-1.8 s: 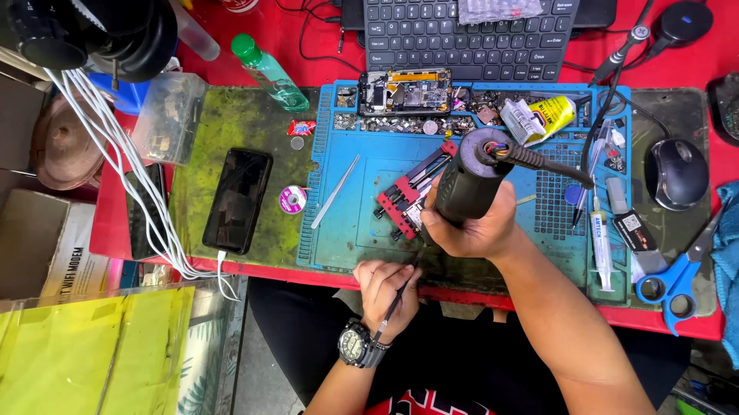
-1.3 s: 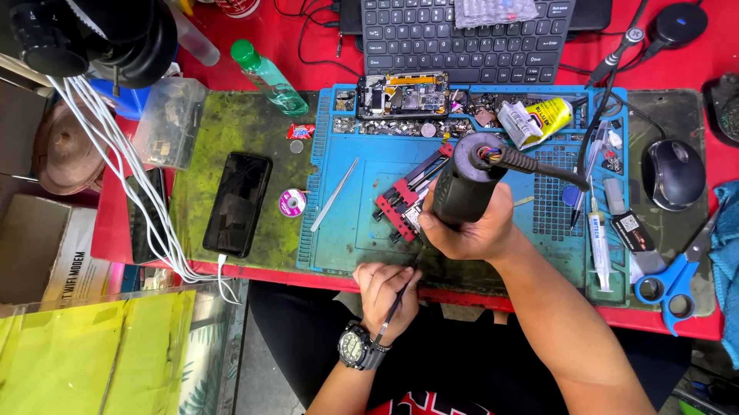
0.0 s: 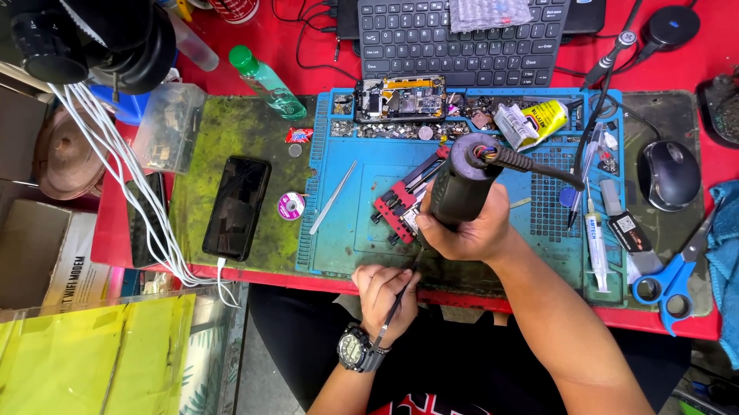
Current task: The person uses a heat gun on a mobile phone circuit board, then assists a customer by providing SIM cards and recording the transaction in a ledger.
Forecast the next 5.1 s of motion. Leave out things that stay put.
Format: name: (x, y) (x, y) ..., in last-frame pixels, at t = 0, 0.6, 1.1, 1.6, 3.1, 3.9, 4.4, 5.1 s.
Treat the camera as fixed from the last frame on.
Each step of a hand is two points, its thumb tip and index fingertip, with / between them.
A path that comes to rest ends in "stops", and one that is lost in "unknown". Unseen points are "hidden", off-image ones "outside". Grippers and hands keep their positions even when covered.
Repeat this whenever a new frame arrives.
black heat gun: (464, 186) (469, 180) (469, 179) (475, 175) (482, 170) stops
right hand: (417, 211)/(422, 202) (420, 205)/(426, 191) (422, 208)/(429, 208) (427, 205)/(433, 203) (427, 203)/(435, 189) stops

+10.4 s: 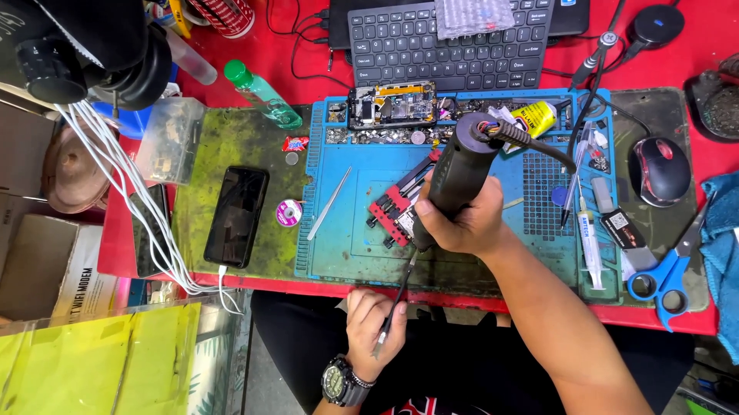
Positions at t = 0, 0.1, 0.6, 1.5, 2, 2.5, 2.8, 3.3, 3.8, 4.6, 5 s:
black heat gun: (458, 174) (458, 174) (459, 173) (467, 174) (467, 173) (466, 174) (467, 174) (468, 175) stops
left hand: (402, 302)/(397, 313) (400, 302)/(397, 311) (400, 301)/(401, 300) (402, 302)/(406, 296) stops
right hand: (421, 201)/(425, 190) (421, 202)/(426, 192) (420, 201)/(426, 188) (422, 202)/(431, 191) (422, 202)/(432, 196) (422, 202)/(431, 204) (421, 202)/(430, 204) (422, 201)/(431, 203) (425, 202)/(434, 180) stops

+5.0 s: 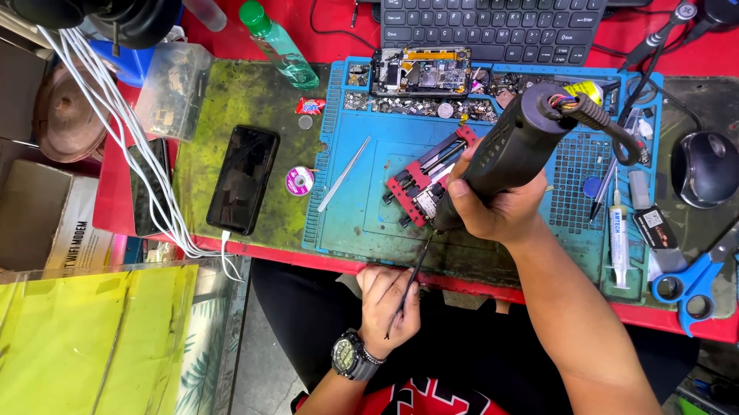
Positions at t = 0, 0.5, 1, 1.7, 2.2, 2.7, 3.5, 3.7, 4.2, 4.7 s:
black heat gun: (508, 151) (496, 161) (496, 163) (502, 161) (525, 145) (518, 155) (514, 161) stops
thin black-handled pry tool: (409, 286) (404, 287) (404, 287) (406, 288) (401, 302) (407, 292) stops
right hand: (454, 181)/(469, 153) (462, 170)/(473, 145) (466, 175)/(477, 143) (471, 171)/(482, 144) (472, 172)/(484, 151) (457, 183)/(472, 158) stops

